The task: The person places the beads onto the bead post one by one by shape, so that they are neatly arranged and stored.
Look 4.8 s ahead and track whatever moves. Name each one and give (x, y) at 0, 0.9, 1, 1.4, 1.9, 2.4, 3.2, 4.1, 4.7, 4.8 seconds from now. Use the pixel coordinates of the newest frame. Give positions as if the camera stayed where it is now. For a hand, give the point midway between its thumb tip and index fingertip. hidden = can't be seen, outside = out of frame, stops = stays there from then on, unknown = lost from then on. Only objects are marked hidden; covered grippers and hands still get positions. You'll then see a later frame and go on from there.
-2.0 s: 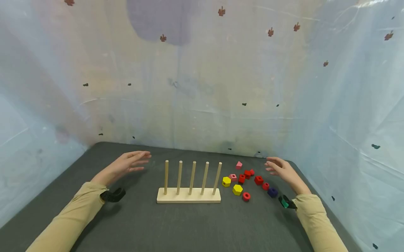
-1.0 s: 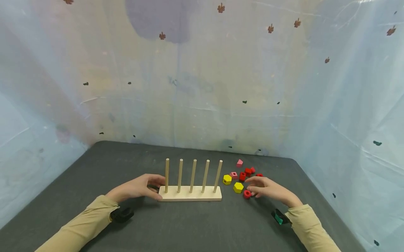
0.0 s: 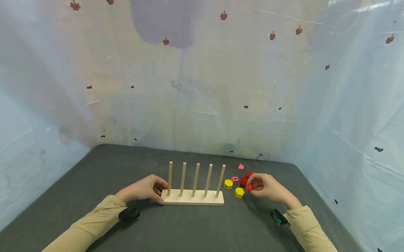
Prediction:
red round bead: (249, 188) (220, 146) (215, 146) (195, 146) (182, 153) (178, 159) (175, 184) (175, 192) stops
right hand: (247, 190) (216, 148) (211, 148) (191, 146) (177, 154) (172, 160) (171, 183) (178, 178) (224, 151) (235, 148)

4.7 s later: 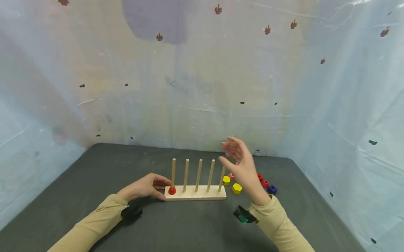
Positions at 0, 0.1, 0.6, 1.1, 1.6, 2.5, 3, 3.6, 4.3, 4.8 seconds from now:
red round bead: (265, 184) (265, 184) (265, 184) (265, 184) (265, 184) (264, 185) (262, 184) (265, 176) (261, 148) (244, 135)
right hand: (221, 148) (232, 145) (265, 146) (270, 166) (266, 178) (261, 184) (260, 185) (262, 178) (258, 148) (242, 136)

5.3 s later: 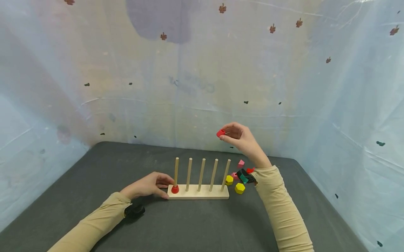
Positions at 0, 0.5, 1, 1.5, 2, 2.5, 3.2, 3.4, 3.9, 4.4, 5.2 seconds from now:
red round bead: (220, 134) (193, 144) (180, 152) (177, 156) (177, 161) (177, 172) (177, 183) stops
right hand: (218, 134) (191, 146) (176, 153) (173, 158) (174, 162) (174, 172) (175, 183) (179, 184) (192, 178) (224, 155) (253, 152)

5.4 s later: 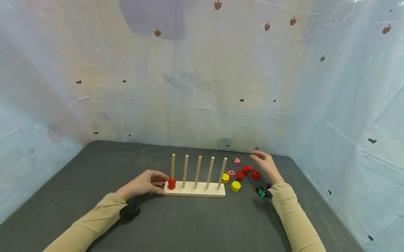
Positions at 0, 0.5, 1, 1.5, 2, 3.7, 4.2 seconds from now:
red round bead: (250, 169) (250, 169) (250, 168) (250, 168) (250, 168) (249, 146) (226, 133)
right hand: (249, 155) (249, 161) (247, 166) (246, 167) (246, 167) (244, 145) (224, 134)

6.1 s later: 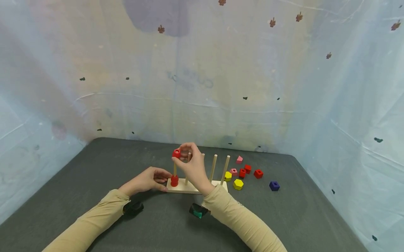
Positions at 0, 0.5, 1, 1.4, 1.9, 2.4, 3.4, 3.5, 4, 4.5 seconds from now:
red round bead: (177, 153) (176, 155) (175, 171) (175, 174) (173, 170) stops
right hand: (172, 153) (172, 157) (170, 170) (171, 175) (180, 164) (191, 155) (234, 164) (235, 168) (235, 179) (235, 184)

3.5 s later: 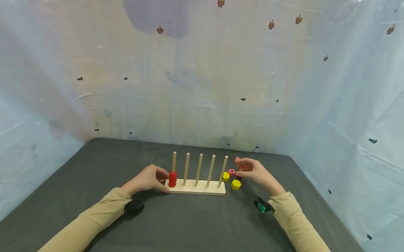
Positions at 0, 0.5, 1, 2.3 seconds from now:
wooden five-peg base: (195, 187) (194, 186) (193, 180) (193, 175)
yellow hexagonal bead: (236, 185) (236, 185) (235, 185) (234, 172)
left hand: (167, 186) (167, 184) (166, 178) (164, 173)
right hand: (233, 168) (234, 180) (233, 184) (231, 177)

